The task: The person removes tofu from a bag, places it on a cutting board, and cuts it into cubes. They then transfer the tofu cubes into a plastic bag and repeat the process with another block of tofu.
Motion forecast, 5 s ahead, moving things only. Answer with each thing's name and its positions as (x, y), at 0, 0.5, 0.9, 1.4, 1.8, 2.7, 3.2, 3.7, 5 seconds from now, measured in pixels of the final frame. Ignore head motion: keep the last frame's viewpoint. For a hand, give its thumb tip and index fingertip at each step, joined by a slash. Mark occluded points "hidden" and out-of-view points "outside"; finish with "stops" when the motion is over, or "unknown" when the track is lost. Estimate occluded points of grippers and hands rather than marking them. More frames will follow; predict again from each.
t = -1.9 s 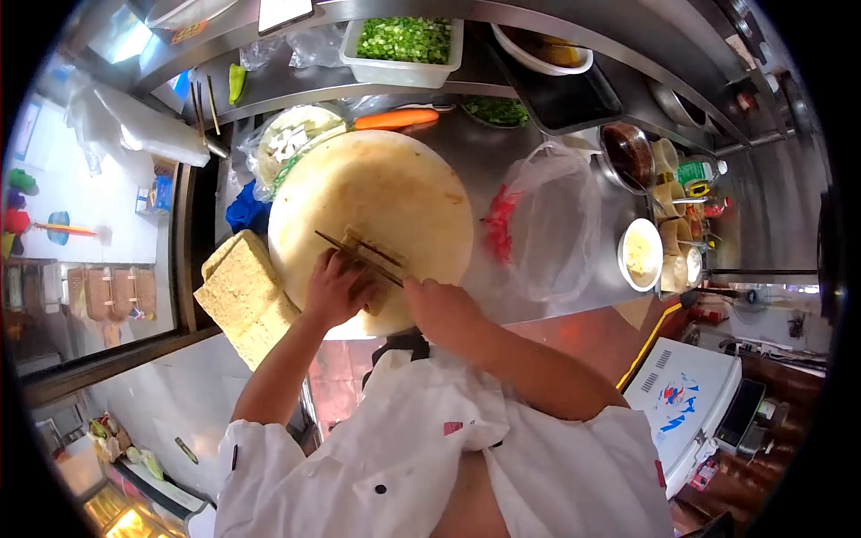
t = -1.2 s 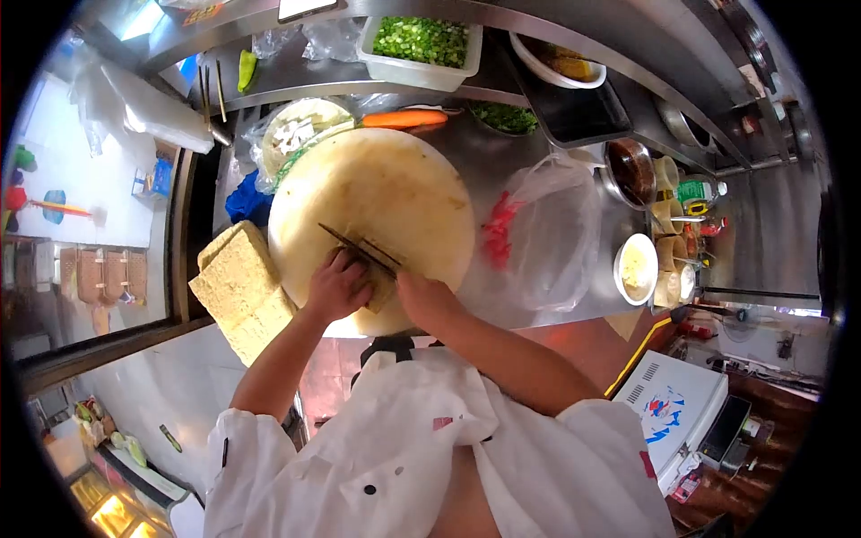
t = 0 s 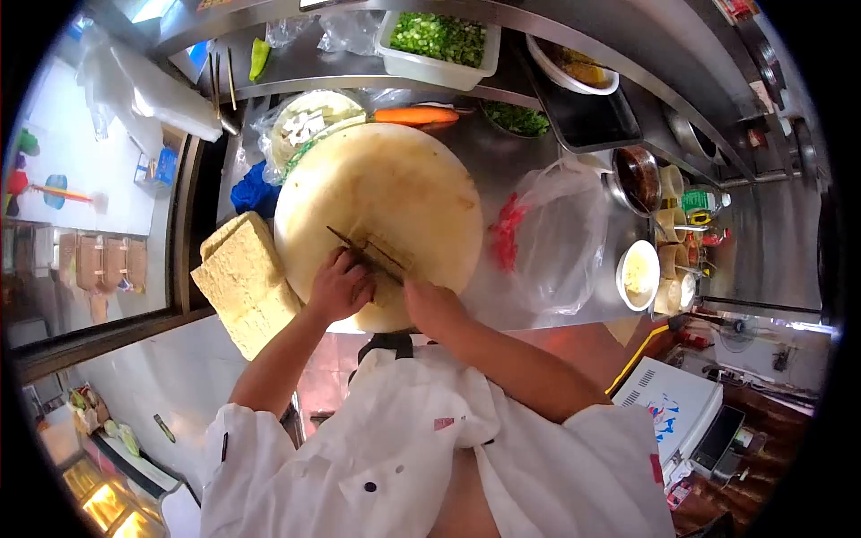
cleaver: (374, 261) (369, 270) (365, 265) (364, 265) (366, 276) (367, 279) (360, 279) (361, 293) (349, 279)
left hand: (370, 285)/(369, 273) (365, 291)/(363, 277) (367, 287)/(366, 276) (366, 288)/(363, 276) (358, 299)/(355, 281) (362, 293)/(356, 281) (354, 302)/(349, 287) (353, 297)/(352, 287) (354, 295)/(351, 286)
right hand: (414, 297)/(415, 290) (413, 310)/(416, 296) (409, 309)/(409, 296) (398, 298)/(401, 287) (411, 313)/(413, 304) (399, 316)/(404, 312) (399, 317)/(401, 303) (403, 331)/(407, 319) (389, 316)/(389, 300)

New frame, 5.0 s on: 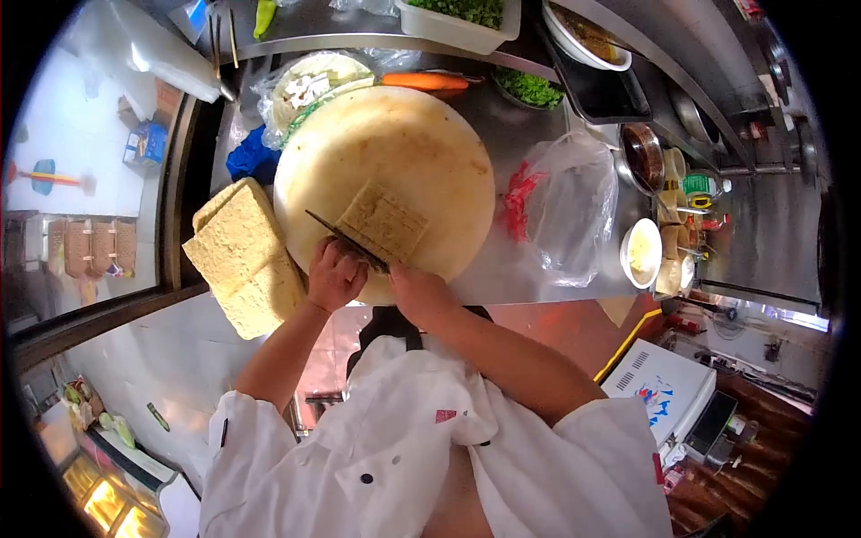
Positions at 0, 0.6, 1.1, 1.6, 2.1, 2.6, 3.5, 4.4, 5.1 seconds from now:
cleaver: (357, 246) (444, 302) (499, 277) (478, 243) (472, 236) (471, 233) (474, 234) (417, 212) (392, 219)
tofu block: (382, 226) (382, 226) (382, 226) (391, 233) (392, 215) (392, 215) (404, 226) (391, 221) (395, 196)
tofu slab: hidden (353, 265) (354, 237) (364, 241) (366, 255) (393, 106) (394, 98) stops
left hand: (362, 263)/(360, 253) (352, 288)/(351, 270) (366, 269)/(372, 256) (360, 261)/(375, 230) (340, 261)/(350, 232) (396, 108)/(397, 96) (379, 240)/(399, 209) (381, 248)/(383, 233) (385, 236)/(383, 227)
right hand: (399, 286)/(399, 269) (488, 335)/(487, 326) (520, 315)/(523, 311) (495, 281)/(500, 281) (487, 279)/(491, 277) (487, 280)/(489, 281) (485, 278)/(491, 274) (456, 246)/(455, 236) (449, 257)/(446, 243)

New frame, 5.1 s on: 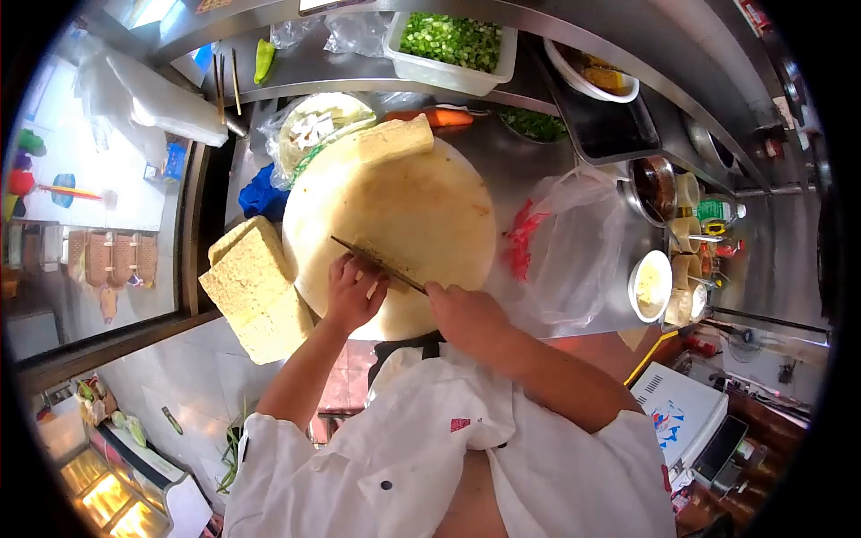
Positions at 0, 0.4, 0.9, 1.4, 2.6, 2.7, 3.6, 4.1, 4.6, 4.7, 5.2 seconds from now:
cleaver: (387, 269) (384, 269) (382, 263) (383, 267) (381, 274) (381, 273) (379, 274) (371, 270) (366, 264) (376, 271) (474, 333)
right hand: (440, 307)/(439, 291) (438, 312)/(436, 296) (424, 296)/(427, 285) (429, 301)/(432, 291) (424, 307)/(431, 304) (425, 307)/(431, 304) (427, 316)/(428, 305) (416, 308)/(418, 298) (408, 300)/(409, 288) (415, 305)/(419, 297) (511, 363)/(515, 361)

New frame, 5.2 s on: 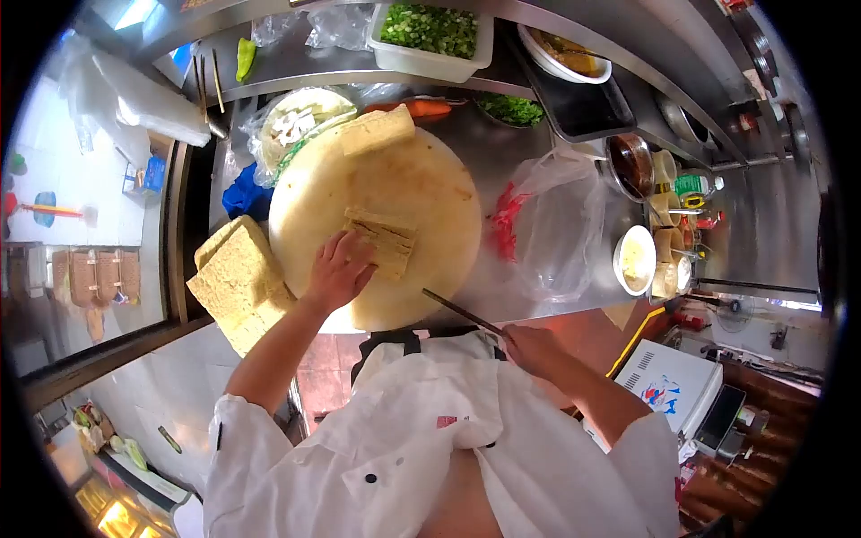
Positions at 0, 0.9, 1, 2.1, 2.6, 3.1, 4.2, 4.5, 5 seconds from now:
cleaver: (468, 315) (474, 276) (468, 267) (419, 224) (420, 226) (428, 218) (403, 234) stops
left hand: (368, 266)/(367, 249) (381, 266)/(402, 227) (380, 271)/(397, 231) (393, 261)/(372, 228) (351, 232)/(327, 226) (400, 251)/(398, 234) (390, 258)/(393, 237) (392, 263)/(394, 243) (384, 267)/(387, 248)
right hand: (508, 342)/(511, 339) (495, 314)/(500, 314) (489, 307)/(495, 307) (443, 264)/(449, 261) (444, 268)/(449, 264) (452, 263)/(457, 257) (441, 288)/(442, 275) (430, 284)/(431, 275) (429, 286)/(435, 281)

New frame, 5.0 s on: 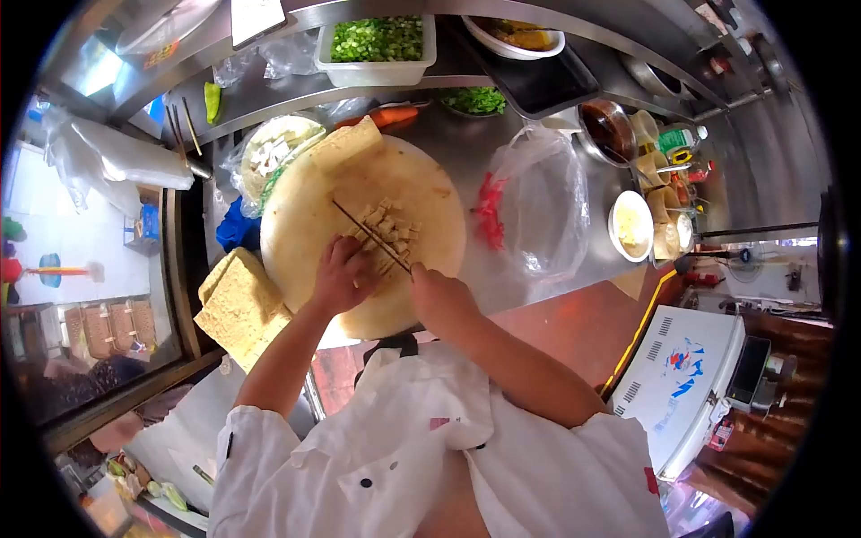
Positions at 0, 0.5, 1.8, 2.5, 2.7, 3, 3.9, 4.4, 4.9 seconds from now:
cleaver: (379, 242) (372, 245) (362, 262) (362, 258) (357, 266) (355, 270) (464, 253) (409, 249) (401, 262)
left hand: (372, 275)/(371, 255) (369, 273)/(366, 260) (357, 285)/(350, 263) (352, 291)/(349, 272) (344, 283)/(342, 267) (342, 281)/(345, 269) (376, 286)/(353, 227) (412, 273)/(396, 236) (397, 267)/(389, 249)
right hand: (416, 285)/(421, 280) (405, 279)/(410, 276) (404, 306)/(405, 292) (395, 295)/(402, 291) (393, 308)/(398, 298) (393, 314)/(392, 296) (472, 283)/(474, 292) (406, 286)/(406, 285) (402, 299)/(403, 303)

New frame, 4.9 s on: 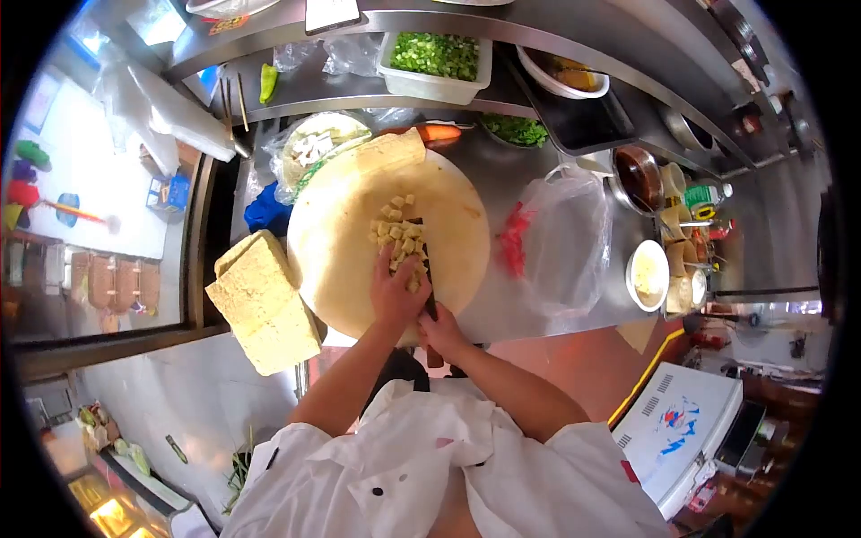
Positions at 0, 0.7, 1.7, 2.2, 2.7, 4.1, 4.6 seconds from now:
cleaver: (424, 273) (571, 274) (571, 292) (630, 311) (634, 279) hidden (595, 262)
tofu block: (401, 239) (539, 243) (544, 240) (544, 240) (544, 240) (554, 244) (551, 249)
left hand: (420, 276)/(414, 258) (573, 276)/(572, 254) (434, 220)/(430, 193) (540, 218)/(540, 223) (498, 291)/(503, 283) (514, 320)/(525, 305) (426, 217)/(417, 180)
right hand: (418, 310)/(418, 313) (562, 311)/(559, 309) (570, 337)/(571, 334) (623, 345)/(622, 345) (635, 315)/(633, 312) (601, 261)/(601, 251) (606, 305)/(607, 294)

